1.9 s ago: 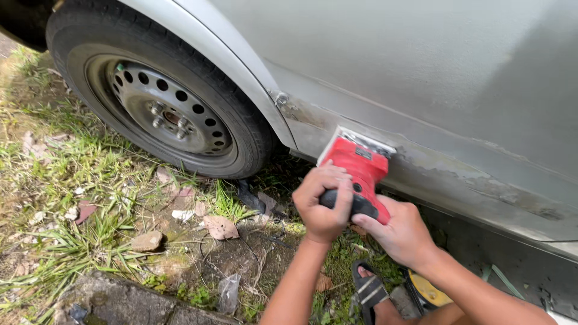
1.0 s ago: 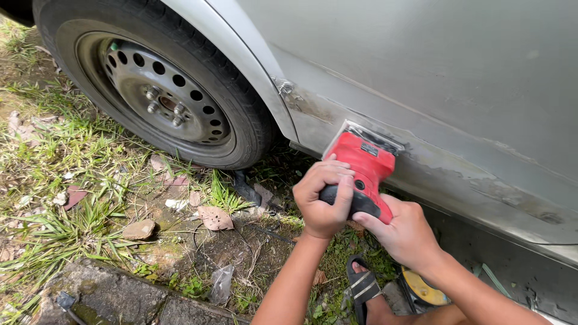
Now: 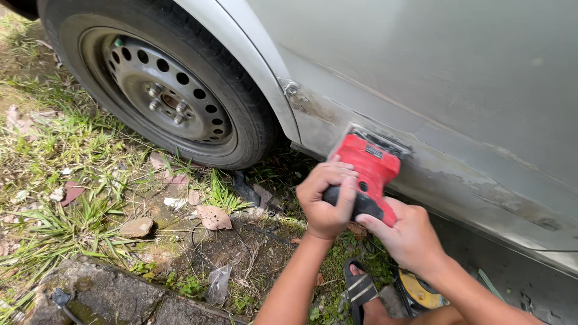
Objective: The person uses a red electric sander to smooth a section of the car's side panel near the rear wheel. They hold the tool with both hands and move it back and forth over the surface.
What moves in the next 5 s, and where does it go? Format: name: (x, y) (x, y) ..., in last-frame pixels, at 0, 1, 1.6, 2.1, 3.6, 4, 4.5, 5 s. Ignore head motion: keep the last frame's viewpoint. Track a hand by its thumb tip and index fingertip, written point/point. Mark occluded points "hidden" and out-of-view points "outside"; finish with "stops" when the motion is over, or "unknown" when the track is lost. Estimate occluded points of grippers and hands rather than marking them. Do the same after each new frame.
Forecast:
red electric sander: (366, 172) (369, 175) (366, 173) (362, 171) (371, 175) (358, 170) (363, 173) (351, 165)
left hand: (355, 179)/(352, 191) (354, 183)/(354, 195) (352, 181)/(352, 193) (346, 182)/(348, 190) (351, 184)/(352, 195) (340, 180)/(343, 191) (344, 180)/(346, 193) (335, 176)/(339, 188)

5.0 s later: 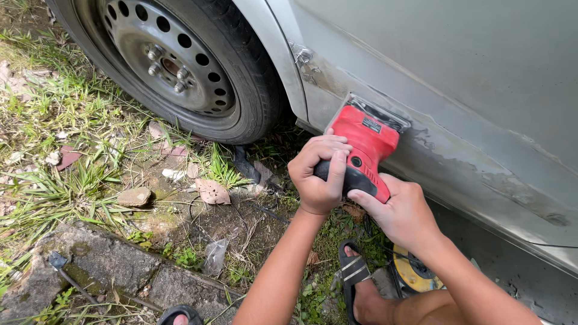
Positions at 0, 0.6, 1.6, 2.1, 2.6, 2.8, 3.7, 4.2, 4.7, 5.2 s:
red electric sander: (361, 145) (359, 144) (335, 133) (426, 158) (327, 120) (356, 146) (358, 151) (367, 140) (375, 137) (374, 152)
left hand: (345, 156)/(347, 169) (343, 161)/(348, 167) (315, 144)/(320, 155) (447, 190)/(432, 194) (286, 120)/(304, 135) (320, 144)/(330, 158) (330, 150)/(330, 168) (334, 140)/(337, 158) (348, 141)/(353, 163) (340, 154)/(357, 168)
right hand: (360, 200)/(382, 213) (358, 201)/(381, 209) (321, 186)/(343, 194) (411, 210)/(411, 227) (305, 166)/(329, 184) (335, 186)/(361, 202) (347, 192)/(378, 207) (357, 185)/(386, 202) (356, 189)/(383, 202) (356, 191)/(380, 209)

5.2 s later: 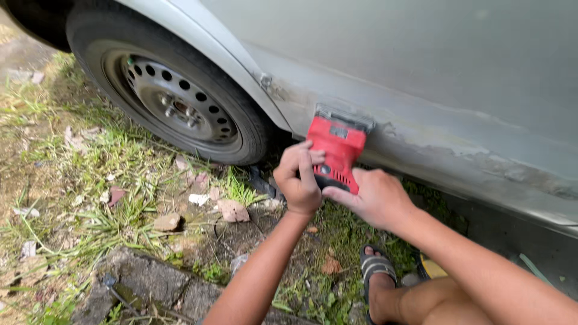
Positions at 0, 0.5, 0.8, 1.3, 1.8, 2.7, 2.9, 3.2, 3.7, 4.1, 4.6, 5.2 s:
red electric sander: (336, 148) (327, 148) (338, 147) (339, 148) (324, 128) (324, 137) (322, 145) (326, 145) (332, 144) (333, 147) (325, 143) (353, 151)
left hand: (302, 153)/(323, 164) (300, 151)/(315, 164) (312, 146)/(323, 163) (313, 147)/(327, 162) (289, 141)/(308, 152) (296, 145)/(304, 162) (293, 147)/(302, 164) (299, 152)/(304, 171) (306, 149)/(307, 170) (302, 152)/(306, 174) (292, 149)/(301, 164) (331, 156)/(328, 178)
right hand: (326, 186)/(355, 200) (321, 186)/(353, 201) (326, 191)/(354, 208) (332, 192)/(361, 210) (314, 173)/(339, 187) (318, 177)/(345, 192) (319, 184)/(354, 194) (322, 190)/(353, 197) (328, 188)/(356, 193) (330, 186)/(361, 193) (321, 179)/(356, 191) (346, 198)/(375, 209)

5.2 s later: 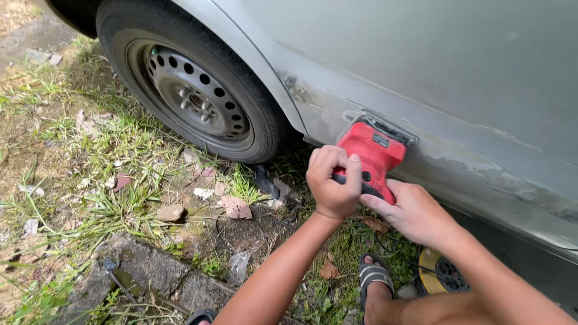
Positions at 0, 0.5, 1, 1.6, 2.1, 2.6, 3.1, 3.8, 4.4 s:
red electric sander: (373, 155) (361, 157) (361, 159) (362, 157) (364, 148) (361, 150) (360, 143) (344, 150) (358, 146)
left hand: (352, 158)/(347, 179) (335, 158)/(333, 179) (338, 157)/(333, 178) (337, 154)/(333, 175) (338, 149)/(334, 171) (329, 147)/(331, 172) (336, 148)/(340, 163) (310, 155)/(322, 166) (320, 149)/(334, 162)
right hand: (361, 202)/(389, 215) (350, 202)/(376, 213) (350, 203)/(381, 217) (352, 201)/(382, 213) (357, 194)/(386, 205) (352, 187)/(386, 208) (362, 182)/(386, 197) (345, 191)/(377, 201) (357, 189)/(385, 204)

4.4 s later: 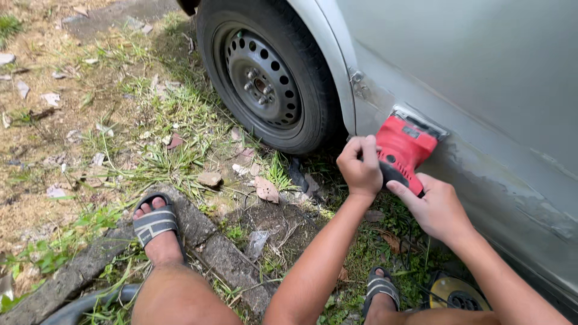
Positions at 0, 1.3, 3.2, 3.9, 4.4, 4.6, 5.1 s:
red electric sander: (406, 147) (400, 148) (410, 147) (399, 151) (426, 161) (429, 166) (424, 154)
left hand: (371, 142)/(380, 157) (358, 144)/(372, 155) (364, 147)/(381, 163) (368, 141)/(382, 154) (414, 162)/(413, 176) (414, 167)/(419, 183) (418, 161)/(398, 172)
right hand: (395, 187)/(418, 206) (384, 202)/(397, 205) (414, 214)/(436, 188) (389, 197)/(391, 194) (395, 197)/(403, 207) (401, 200)/(405, 214) (398, 181)/(404, 203)

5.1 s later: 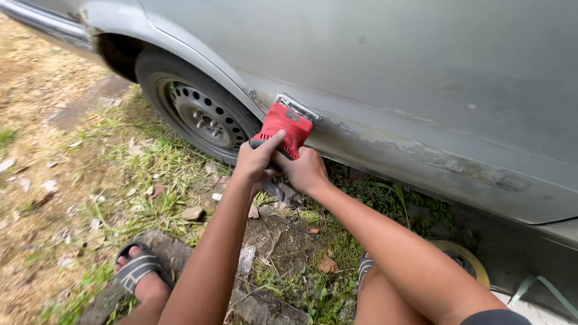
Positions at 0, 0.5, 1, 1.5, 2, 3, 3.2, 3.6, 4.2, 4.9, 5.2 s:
red electric sander: (286, 128) (312, 139) (332, 137) (260, 111) (298, 118) (260, 133) stops
left hand: (285, 136)/(279, 150) (328, 169)/(293, 137) (340, 172)/(326, 150) (252, 138)/(244, 130) (303, 152)/(299, 149) (243, 135)/(248, 147) (244, 134)/(249, 145) (240, 134)/(244, 145) stops
right hand: (268, 160)/(286, 176) (259, 194)/(275, 190) (293, 177)/(301, 174) (313, 180)/(318, 175) (266, 166)/(272, 158) (263, 181)/(269, 178) (257, 179)/(264, 177) (261, 179)/(265, 175) (262, 179)/(268, 176) (259, 179)/(265, 177) (265, 179)/(268, 176)

